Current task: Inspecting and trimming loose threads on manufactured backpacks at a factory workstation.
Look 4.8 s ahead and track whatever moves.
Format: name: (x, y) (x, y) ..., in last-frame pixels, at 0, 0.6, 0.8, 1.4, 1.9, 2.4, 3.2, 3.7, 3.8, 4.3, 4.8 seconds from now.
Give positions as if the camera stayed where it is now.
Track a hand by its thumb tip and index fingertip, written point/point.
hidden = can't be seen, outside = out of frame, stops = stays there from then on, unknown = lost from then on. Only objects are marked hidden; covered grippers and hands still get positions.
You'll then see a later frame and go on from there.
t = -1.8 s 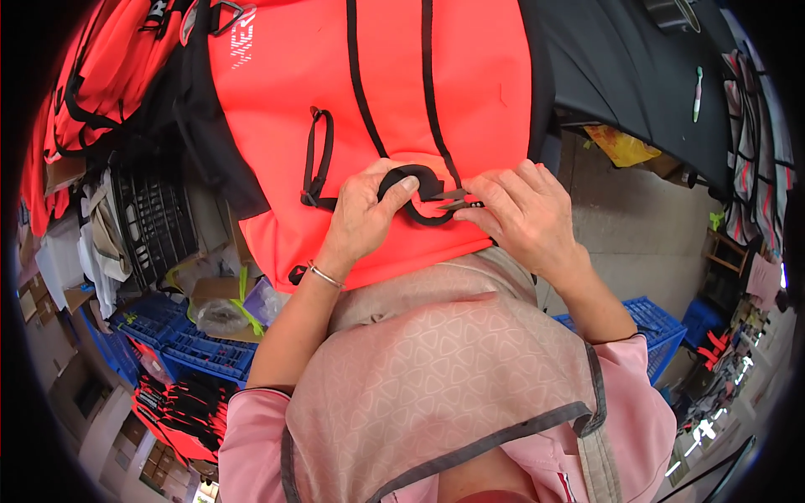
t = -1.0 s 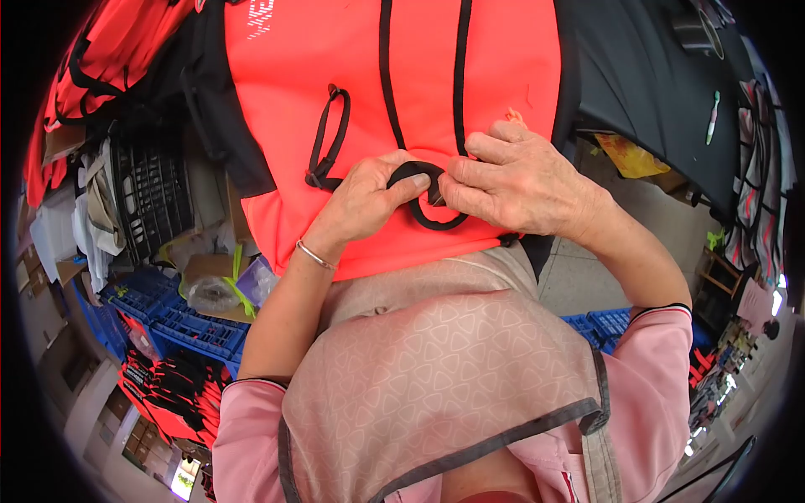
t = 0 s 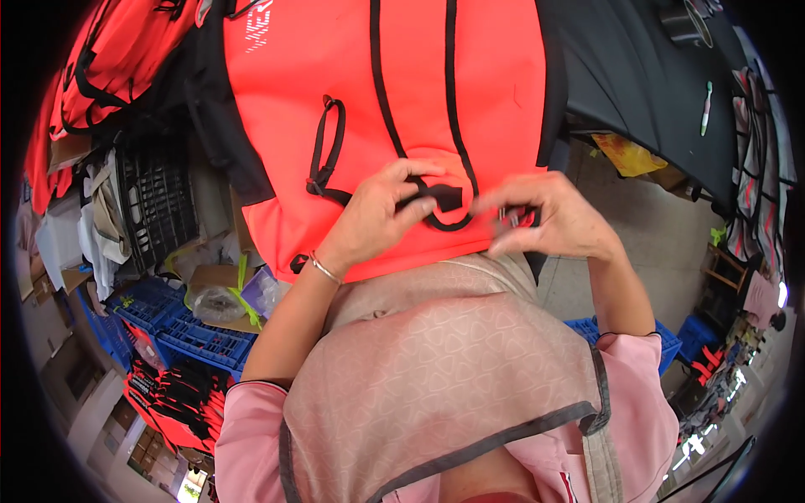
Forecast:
neon orange backpack with black trim: (387, 101) (382, 100) (377, 102) (365, 73) (388, 80) (373, 76) (370, 65) (370, 65) (367, 65) (366, 69) (322, 40)
black thread snips with orange strap: (513, 218) (552, 157) (437, 104) (431, 129) (460, 109) (462, 117) outside outside outside outside outside
left hand: (434, 205)/(436, 193) (452, 273)/(433, 236) (478, 282)/(456, 263) outside outside outside outside outside outside outside unknown
right hand: (495, 256)/(476, 210) (528, 161)/(540, 132) (411, 112)/(405, 63) (421, 113)/(418, 101) (437, 101)/(434, 96) (443, 99)/(431, 96) outside outside outside outside outside

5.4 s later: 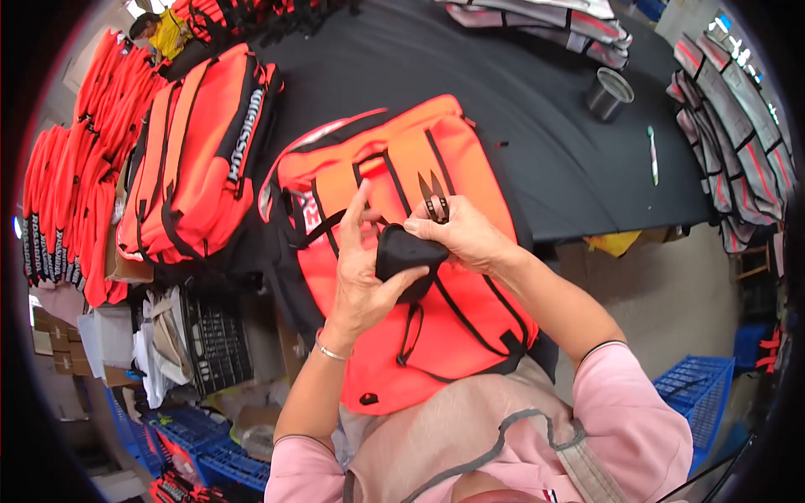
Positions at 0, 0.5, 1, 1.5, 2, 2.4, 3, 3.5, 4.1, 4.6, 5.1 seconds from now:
neon orange backpack with black trim: (400, 239) (399, 253) (398, 249) (398, 249) (407, 283) (410, 287) (406, 277) (409, 280) (410, 277) (407, 281) (411, 285)
black thread snips with orange strap: (435, 201) (472, 252) (455, 266) (459, 264) (496, 247) (418, 334) (468, 322) (456, 368) (455, 358) (479, 325) (478, 324)
left hand: (420, 270)/(417, 245) (427, 281)/(423, 264) (429, 282)/(427, 268) (431, 286)/(428, 270) (385, 383)/(401, 370) (406, 394)/(414, 401) (419, 376)/(417, 353) (425, 365)/(421, 347) (411, 356)/(410, 339) (426, 355)/(425, 353) (428, 359)/(428, 346)
right hand: (405, 225)/(416, 235) (463, 254)/(465, 244) (447, 270)/(455, 258) (448, 271)/(455, 262) (470, 265)/(475, 236) (399, 356)/(385, 349) (443, 338)/(454, 319) (446, 354)/(449, 340) (443, 353)/(441, 353) (451, 329)/(456, 327) (456, 327)/(460, 323)

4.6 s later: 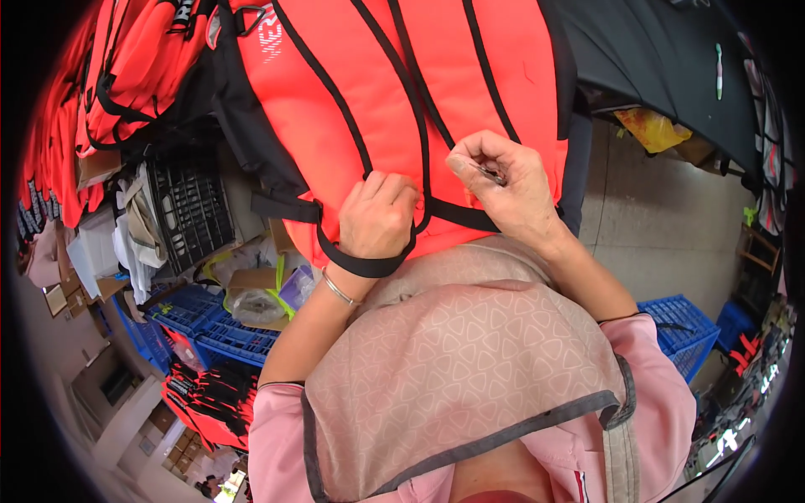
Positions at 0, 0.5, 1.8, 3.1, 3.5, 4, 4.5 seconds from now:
neon orange backpack with black trim: (396, 101) (401, 106) (401, 106) (413, 57) stops
black thread snips with orange strap: (491, 172) (489, 171) hidden outside outside stops
green and white toothbrush: (720, 72) (720, 72) (720, 72) (720, 72) (720, 72) (731, 53) hidden
left hand: (415, 205)/(413, 201) (417, 210)/(418, 192) (389, 206)/(386, 206) (397, 100)/(400, 46) (385, 101)/(391, 45) (387, 98)/(393, 43) (387, 93)/(392, 39)
right hand: (451, 169)/(458, 168) (459, 169)/(465, 164) (417, 211)/(427, 199) outside (655, 6)/(661, 3) (725, 58)/(727, 61) unknown

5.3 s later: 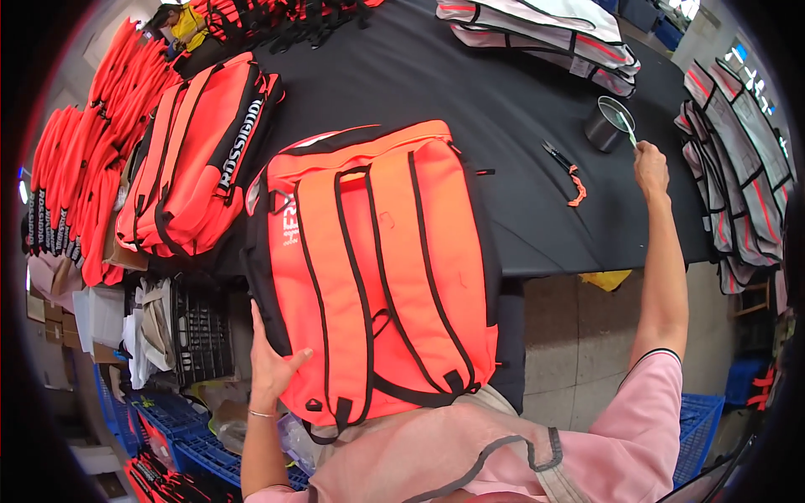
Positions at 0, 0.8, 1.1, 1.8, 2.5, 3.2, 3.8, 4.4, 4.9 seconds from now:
green and white toothbrush: (633, 138) (525, 120) (463, 142) (457, 151) (410, 151) (412, 149) (355, 151) (365, 141) (338, 151)
left hand: (311, 356)/(255, 300) (434, 217)/(413, 171) (434, 223)/(415, 180) (433, 227)/(413, 183) unknown
right hand: (637, 148)/(638, 147) (552, 140)/(550, 130) (492, 150)/(489, 145) (492, 151)/(491, 146) (440, 149)/(445, 144) (444, 153)/(447, 148) (385, 149)/(393, 146) (409, 141)/(410, 137) (374, 147)/(376, 145)

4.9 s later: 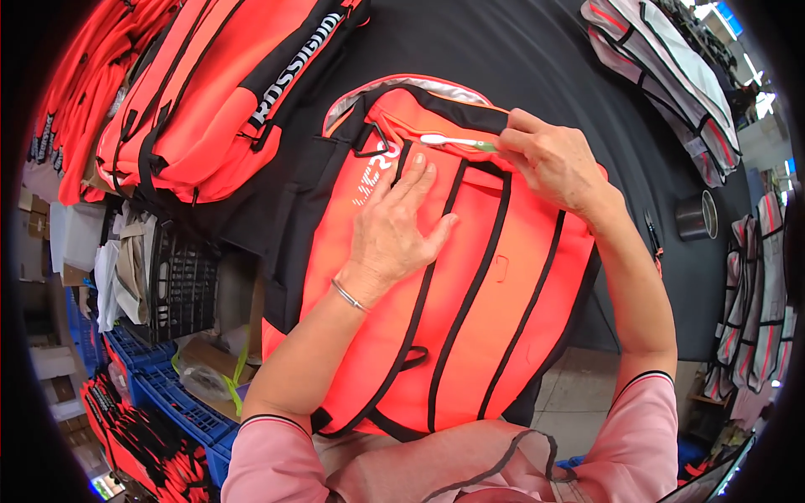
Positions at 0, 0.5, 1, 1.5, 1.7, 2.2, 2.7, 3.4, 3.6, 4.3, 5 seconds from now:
neon orange backpack with black trim: (443, 267) (443, 267) (443, 267) (443, 267) (443, 267) (443, 267) (443, 267) (427, 297) (423, 316) (399, 339) (394, 339)
green and white toothbrush: (470, 143) (464, 144) (500, 158) (682, 240) (703, 291) (698, 305) (688, 324) stops
left hand: (448, 217)/(431, 167) (447, 216)/(427, 169) (447, 216)/(428, 171) (441, 214)/(420, 168) (438, 207)/(420, 164) (486, 260)/(480, 254) (258, 321)/(254, 302) (289, 315)/(291, 287) (295, 319)/(306, 296) (256, 357)/(261, 361) (274, 363)/(304, 345)
right hand: (502, 149)/(505, 147) (500, 148)/(502, 148) (533, 164)/(534, 164) (681, 261)/(682, 252) (694, 310)/(696, 302) (682, 317)/(690, 310) (698, 275)/(707, 265) (479, 338)/(475, 306) (328, 448)/(311, 424) (471, 368)/(462, 357) (312, 421)/(302, 404)

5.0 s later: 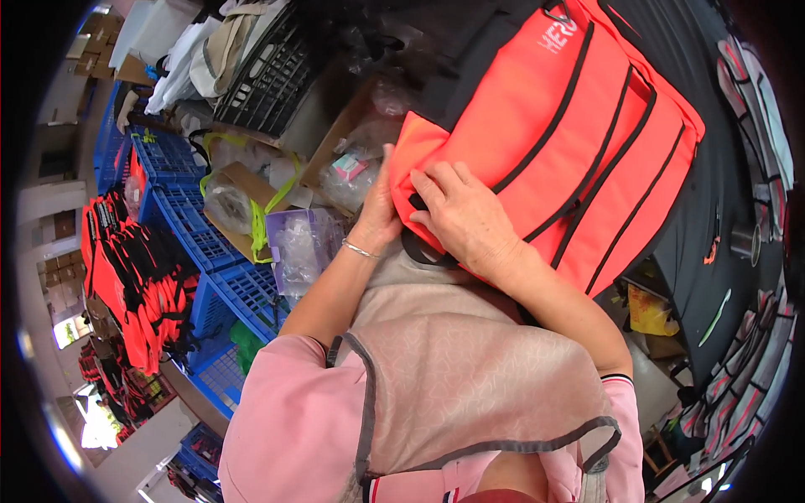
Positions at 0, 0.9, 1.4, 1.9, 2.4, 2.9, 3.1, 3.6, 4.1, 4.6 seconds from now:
neon orange backpack with black trim: (553, 151) (543, 147) (547, 150) (561, 169) (605, 204) (596, 219) (594, 215) (574, 195) (620, 171) (549, 116)
left hand: (385, 148)/(424, 145) (404, 142)/(434, 157) (431, 165)/(422, 146) (438, 165)/(434, 158) (550, 305)/(572, 286) (579, 239)/(567, 249) (589, 211)/(581, 233) (525, 325)/(559, 314) (450, 291)/(467, 275) (492, 232)/(495, 196)
right hand: (417, 213)/(420, 185) (420, 213)/(455, 203) (431, 234)/(463, 248) (583, 143)/(572, 159) (598, 315)/(600, 300) (563, 342)/(563, 335) (551, 326)/(562, 318) (551, 317)/(555, 319) (574, 307)/(580, 316) (521, 279)/(541, 287)

